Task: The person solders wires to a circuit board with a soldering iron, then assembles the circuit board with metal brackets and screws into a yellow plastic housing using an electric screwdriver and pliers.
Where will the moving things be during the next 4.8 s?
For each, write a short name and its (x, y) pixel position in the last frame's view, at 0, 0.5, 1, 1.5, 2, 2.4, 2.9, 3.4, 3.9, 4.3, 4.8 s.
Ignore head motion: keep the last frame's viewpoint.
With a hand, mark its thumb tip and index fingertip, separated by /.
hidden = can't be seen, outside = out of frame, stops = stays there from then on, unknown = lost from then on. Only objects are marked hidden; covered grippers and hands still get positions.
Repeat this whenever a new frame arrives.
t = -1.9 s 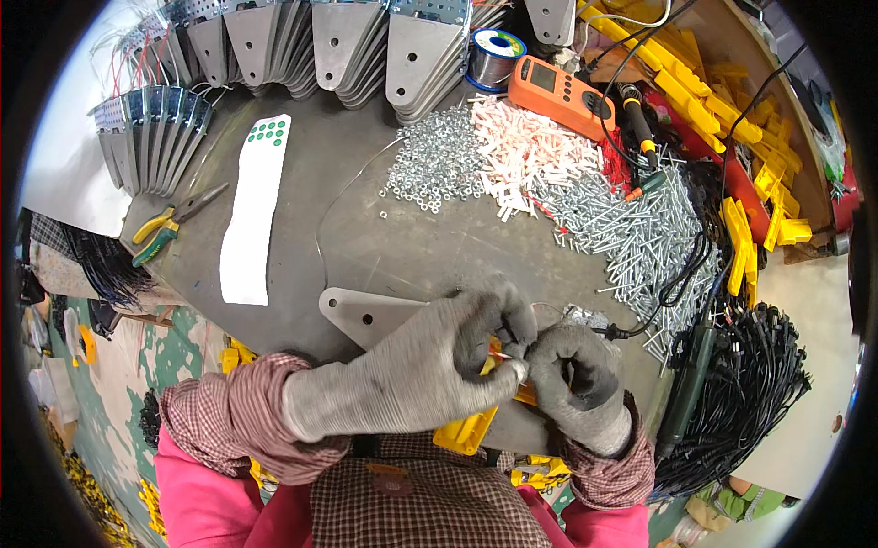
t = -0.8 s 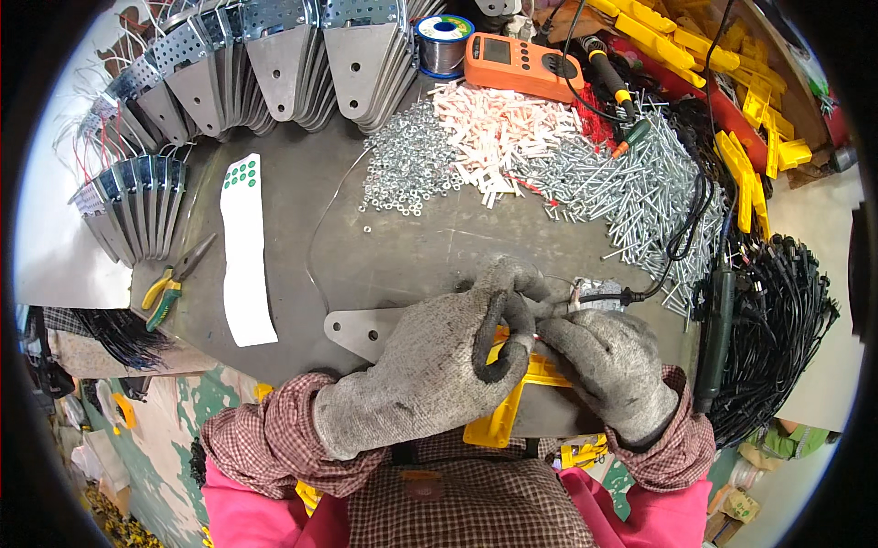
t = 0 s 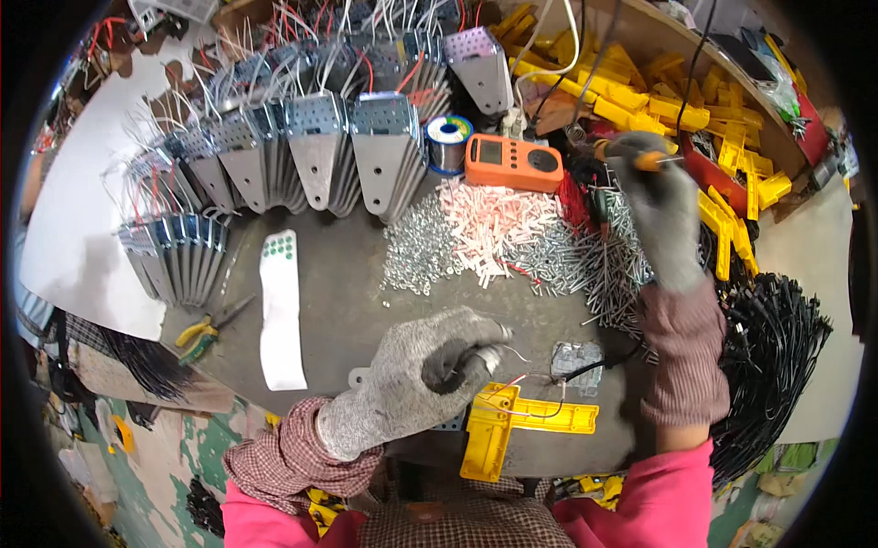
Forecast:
black and yellow soldering iron: (624, 153) (619, 273) (617, 275) (646, 278) (621, 303) (616, 309) (644, 189) (589, 161) stops
yellow plastic housing base: (502, 415) (502, 415) (502, 415) (502, 415) (502, 415) (502, 415) (502, 415) (502, 415) (511, 409) (519, 409) (511, 409)
black power cord: (617, 359) (617, 359) (617, 359) (617, 359) (617, 359) (617, 359) (617, 359) (670, 266) (657, 285) stops
left hand: (480, 350)/(502, 333) (504, 366)/(508, 353) (510, 367)/(515, 351) (470, 401)/(501, 376) (511, 427)/(542, 384) (513, 431)/(543, 389) (432, 356)/(447, 337) (558, 376)/(557, 361) (502, 412)/(510, 379) (486, 440)/(507, 411) (486, 415)/(494, 400)
right hand: (617, 161)/(624, 135) (645, 221)/(625, 233) (647, 220)/(626, 232) (680, 215)/(658, 228) (652, 237)/(627, 248) (646, 239)/(623, 250) (662, 206)/(667, 192) (589, 357)/(584, 335) (565, 396)/(556, 394) (561, 349)/(562, 349) (545, 344)/(548, 345)

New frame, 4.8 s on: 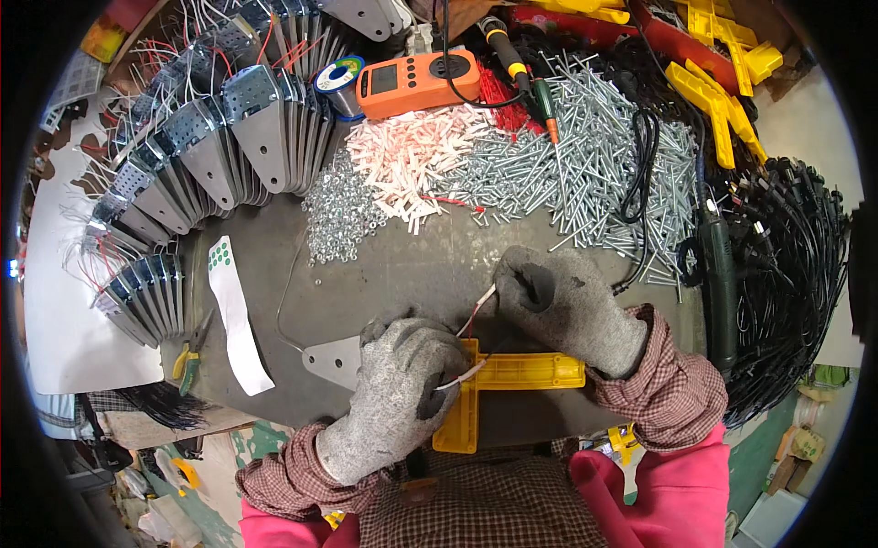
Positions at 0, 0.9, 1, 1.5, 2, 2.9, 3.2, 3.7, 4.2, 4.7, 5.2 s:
green and orange screwdriver: (549, 119) (590, 286) (511, 307) (537, 346) (548, 272) (555, 178) stops
yellow plastic housing base: (473, 377) (454, 340) (440, 344) (449, 341) (451, 345) (456, 354) (460, 346) (465, 344) (455, 337) (461, 336) (462, 337)
black power cord: (637, 192) (627, 159) (627, 159) (627, 159) (633, 169) (641, 185) stops
left hand: (454, 383)/(455, 366) (469, 390)/(466, 353) (464, 392)/(465, 358) (468, 394)/(474, 357) (508, 306)/(496, 215) (466, 362)/(460, 335) (451, 387)/(469, 362) (465, 389)/(510, 354) (477, 409)/(483, 368) (477, 422)/(469, 379) (496, 415)/(481, 375)
right hand: (509, 285)/(514, 285) (538, 304)/(557, 265) (485, 330)/(486, 306) (485, 366)/(490, 336) (475, 334)/(472, 295) (593, 327)/(583, 294) (591, 332)/(579, 310) (597, 339)/(581, 314) (505, 345)/(476, 321) (520, 291)/(489, 268) (635, 39)/outside

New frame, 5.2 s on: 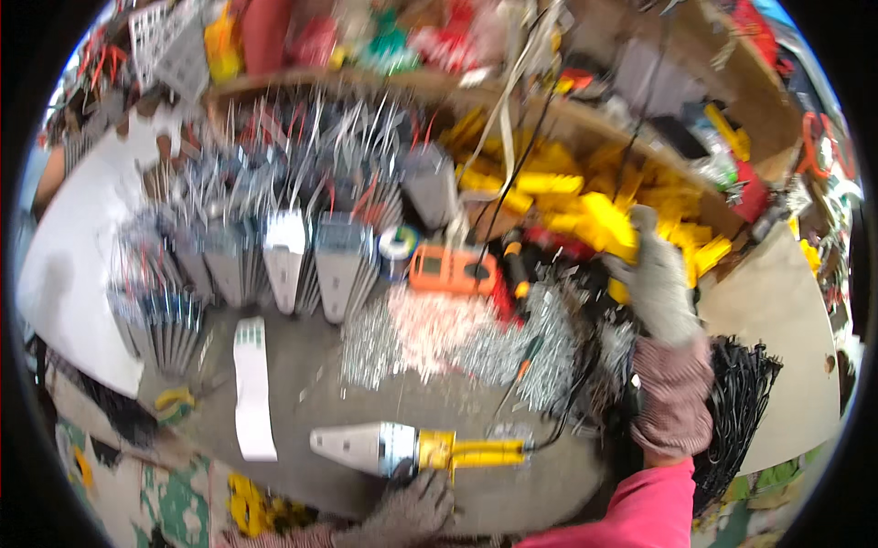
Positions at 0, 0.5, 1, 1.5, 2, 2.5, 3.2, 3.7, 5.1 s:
yellow plastic housing cover: (608, 230) (643, 323) (574, 464) (452, 452) (444, 455) (444, 455) (446, 453) (452, 451) (446, 461)
left hand: (456, 514)/(450, 483) (455, 519)/(450, 489) (452, 517)/(450, 487) (433, 517)/(451, 465) (477, 366)/(480, 345) (469, 345)/(468, 334) (403, 520)/(421, 505) (430, 508)/(442, 487) (415, 452)/(447, 432)
right hand: (610, 265)/(628, 222) (638, 356)/(655, 333) (533, 442)/(544, 424) (481, 442)/(482, 430) (503, 391)/(500, 373) (499, 356)/(507, 350) (486, 436)/(480, 423) (465, 531)/(460, 515) (524, 459)/(525, 452)

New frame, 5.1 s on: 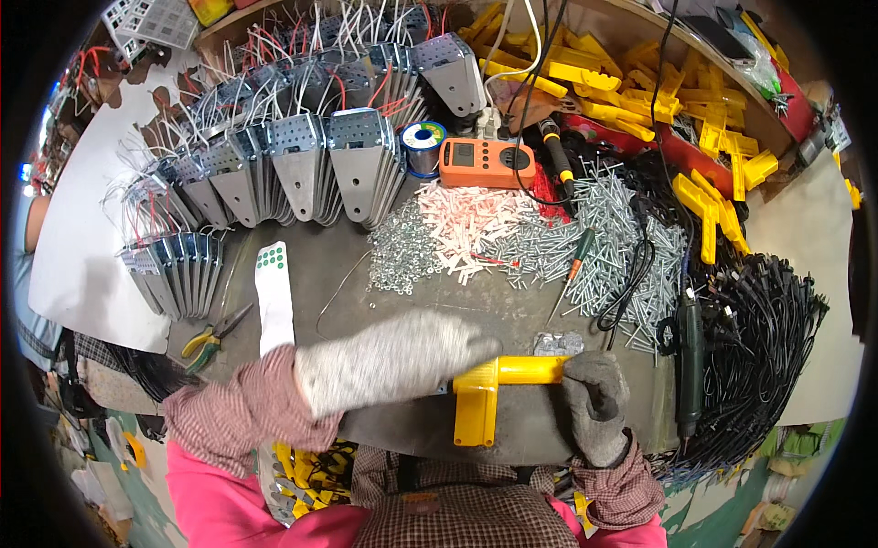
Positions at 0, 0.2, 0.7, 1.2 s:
yellow plastic housing cover: (484, 381) (487, 379) (485, 383) (468, 418)
left hand: (450, 371)/(485, 345) (456, 377)/(488, 330) (530, 335)/(536, 319) (548, 383)/(590, 353)
right hand: (570, 376)/(572, 368) (567, 376)/(576, 366) (553, 386)/(567, 375) (558, 399)/(557, 380)

